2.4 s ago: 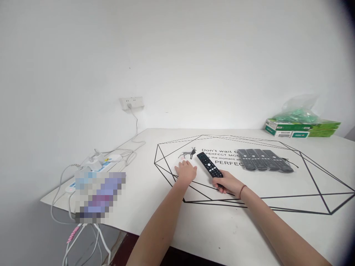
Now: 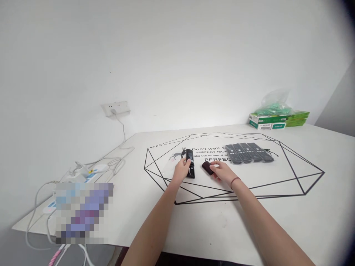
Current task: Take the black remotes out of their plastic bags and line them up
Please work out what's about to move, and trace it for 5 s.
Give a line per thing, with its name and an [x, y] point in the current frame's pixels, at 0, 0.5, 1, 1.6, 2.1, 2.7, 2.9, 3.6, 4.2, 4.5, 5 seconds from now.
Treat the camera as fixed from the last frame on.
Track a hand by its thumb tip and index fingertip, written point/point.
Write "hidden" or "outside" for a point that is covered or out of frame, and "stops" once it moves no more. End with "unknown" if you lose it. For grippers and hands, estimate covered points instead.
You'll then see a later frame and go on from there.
black remote control: [190, 163] [191, 167] [187, 158] stops
black remote control: [233, 154] [233, 154] [233, 154] [233, 154] [233, 154] [233, 154] [233, 154] [230, 154] [207, 159] [195, 147] [191, 160]
black battery cover: [207, 168] [207, 169] [201, 170] [186, 176] [184, 173] stops
clear plastic bag: [233, 155] [233, 155] [233, 155] [233, 155] [233, 155] [233, 155] [233, 155] [230, 155] [207, 161] [195, 148] [185, 139]
left hand: [189, 159]/[189, 159] [195, 177]/[191, 174] [190, 168]/[185, 167] [175, 169]/[178, 167] [175, 171]/[179, 167] [180, 165]/[183, 161] [189, 166]/[188, 166] [187, 168]/[186, 165] [195, 159]/[196, 162] [199, 155]/[201, 153] [186, 149]/[192, 149]
right hand: [210, 166]/[209, 165] [207, 169]/[211, 166] [202, 177]/[200, 170] [190, 180]/[187, 175] [185, 179]/[183, 165] [192, 173]/[192, 160] [215, 162]/[218, 153] [226, 163]/[230, 158] [206, 164]/[206, 163] [196, 166]/[198, 161] [193, 174]/[192, 170]

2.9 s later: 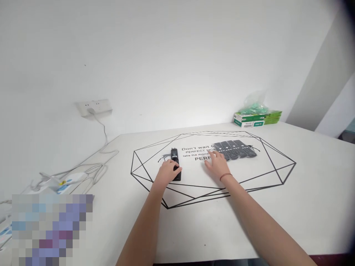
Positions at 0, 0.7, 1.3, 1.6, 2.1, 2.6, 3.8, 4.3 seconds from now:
black remote control: [222, 151] [220, 152] [198, 158] [185, 147] [182, 162] [189, 163] [194, 159] [188, 158]
clear plastic bag: [222, 151] [220, 153] [198, 161] [186, 148] [175, 139] [155, 164] [164, 163] [165, 166]
left hand: [181, 167]/[179, 167] [178, 169]/[177, 166] [186, 160]/[187, 162] [190, 155]/[192, 153] [176, 150]/[183, 149] [141, 151]/[145, 149] [179, 158]/[182, 158] [189, 158]/[193, 158]
right hand: [206, 161]/[208, 152] [216, 161]/[220, 156] [197, 164]/[197, 163] [188, 167]/[189, 161] [185, 176]/[184, 172] [193, 180]/[195, 176] [198, 161]/[194, 165] [189, 171]/[190, 158]

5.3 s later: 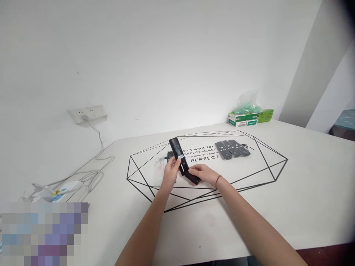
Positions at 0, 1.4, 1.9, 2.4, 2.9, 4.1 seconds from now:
black remote control: [224, 151] [224, 151] [224, 151] [224, 151] [224, 151] [199, 153]
black battery cover: [192, 177] [195, 174] [185, 178] [177, 174] [177, 171] [179, 178]
clear plastic bag: [159, 172] [159, 172] [159, 172] [160, 165] [160, 163] [158, 171]
clear plastic bag: [224, 152] [224, 152] [224, 152] [224, 152] [224, 152] [199, 156]
left hand: [181, 160]/[181, 156] [181, 172]/[181, 174] [179, 165]/[179, 167] [165, 167]/[166, 163] [164, 168]/[165, 165] [180, 161]/[183, 158]
right hand: [189, 169]/[188, 173] [193, 183]/[191, 175] [190, 184]/[182, 178] [182, 182]/[177, 175] [183, 180]/[179, 173] [196, 160]/[197, 160]

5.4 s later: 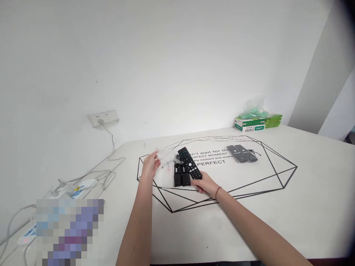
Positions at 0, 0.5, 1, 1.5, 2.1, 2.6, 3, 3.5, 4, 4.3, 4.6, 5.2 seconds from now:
black remote control: [190, 164] [193, 164] [192, 164] [192, 166] [196, 164] [201, 153] [201, 155] [202, 163] [206, 171] [202, 167] [196, 162] [193, 161]
black battery cover: hidden hidden hidden hidden hidden [207, 165] [207, 166] [217, 165] [216, 171] [214, 170] [211, 173] [196, 178]
clear plastic bag: [166, 157] [166, 175] [168, 172] [166, 174] [170, 171] [168, 173] stops
left hand: [157, 152]/[157, 153] [164, 163]/[165, 168] [167, 164]/[166, 167] [167, 164]/[167, 166] [176, 156]/[177, 158] [202, 157]/[204, 159] [200, 157]/[202, 159] [199, 161]/[199, 162] [207, 179]/[206, 178] [201, 179]/[202, 178] [195, 172]/[196, 171] [186, 165]/[189, 165]
right hand: [193, 184]/[195, 180] [193, 182]/[197, 179] [193, 183]/[196, 179] [191, 175]/[195, 179] [204, 163]/[196, 172] [201, 163]/[202, 162] [203, 160]/[198, 164] [210, 163]/[212, 165] [213, 166]/[216, 164] [210, 173]/[210, 171] [207, 179]/[206, 174] [196, 183]/[194, 175]

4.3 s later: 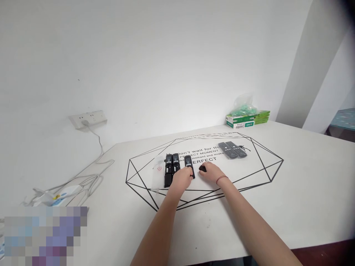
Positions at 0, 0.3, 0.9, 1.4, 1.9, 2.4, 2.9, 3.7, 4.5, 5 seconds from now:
black remote control: [189, 166] [183, 161] [177, 160] stops
black remote control: [227, 150] [227, 150] [227, 150] [227, 149] [207, 147] [179, 145] [184, 160] [194, 159] [197, 153] [194, 154]
black battery cover: [202, 168] [199, 171] [183, 178] stops
clear plastic bag: [227, 151] [227, 151] [227, 151] [227, 150] [207, 149] [179, 147] [176, 139] [157, 176] stops
left hand: [191, 177]/[193, 177] [185, 171]/[187, 170] [176, 164]/[180, 164] [182, 165]/[185, 166] [190, 165]/[191, 163] [185, 154]/[183, 149] [184, 152]/[181, 144] [160, 166]/[152, 160] [198, 155]/[197, 152] [194, 155]/[192, 151]
right hand: [201, 171]/[201, 169] [198, 177]/[197, 173] [186, 183]/[184, 174] [231, 157]/[236, 154] unknown

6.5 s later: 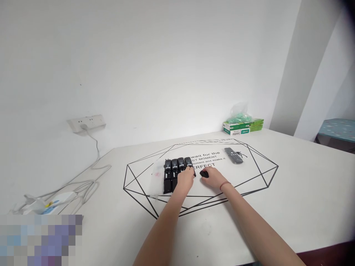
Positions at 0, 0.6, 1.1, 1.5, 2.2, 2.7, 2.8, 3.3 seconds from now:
black remote control: [234, 155] [234, 155] [233, 155] [226, 156] [189, 154] [191, 174] [193, 175] [193, 171]
black battery cover: [204, 174] [195, 182] [193, 181] [193, 181] [193, 181] hidden hidden hidden
clear plastic bag: [234, 156] [234, 156] [233, 156] [226, 156] [189, 154] [152, 151] [157, 169] [159, 180]
left hand: [193, 176]/[194, 174] [181, 167]/[184, 166] [186, 168]/[188, 169] [190, 169]/[192, 169] [188, 156]/[192, 156] [148, 149]/[151, 145] [146, 151]/[147, 150] [156, 168]/[154, 163]
right hand: [203, 178]/[203, 173] [199, 188]/[194, 180] [228, 160]/[233, 156] [224, 161]/[227, 162] [195, 169]/[194, 169] [193, 191]/[195, 187] [193, 190]/[196, 186] [194, 184]/[198, 183]

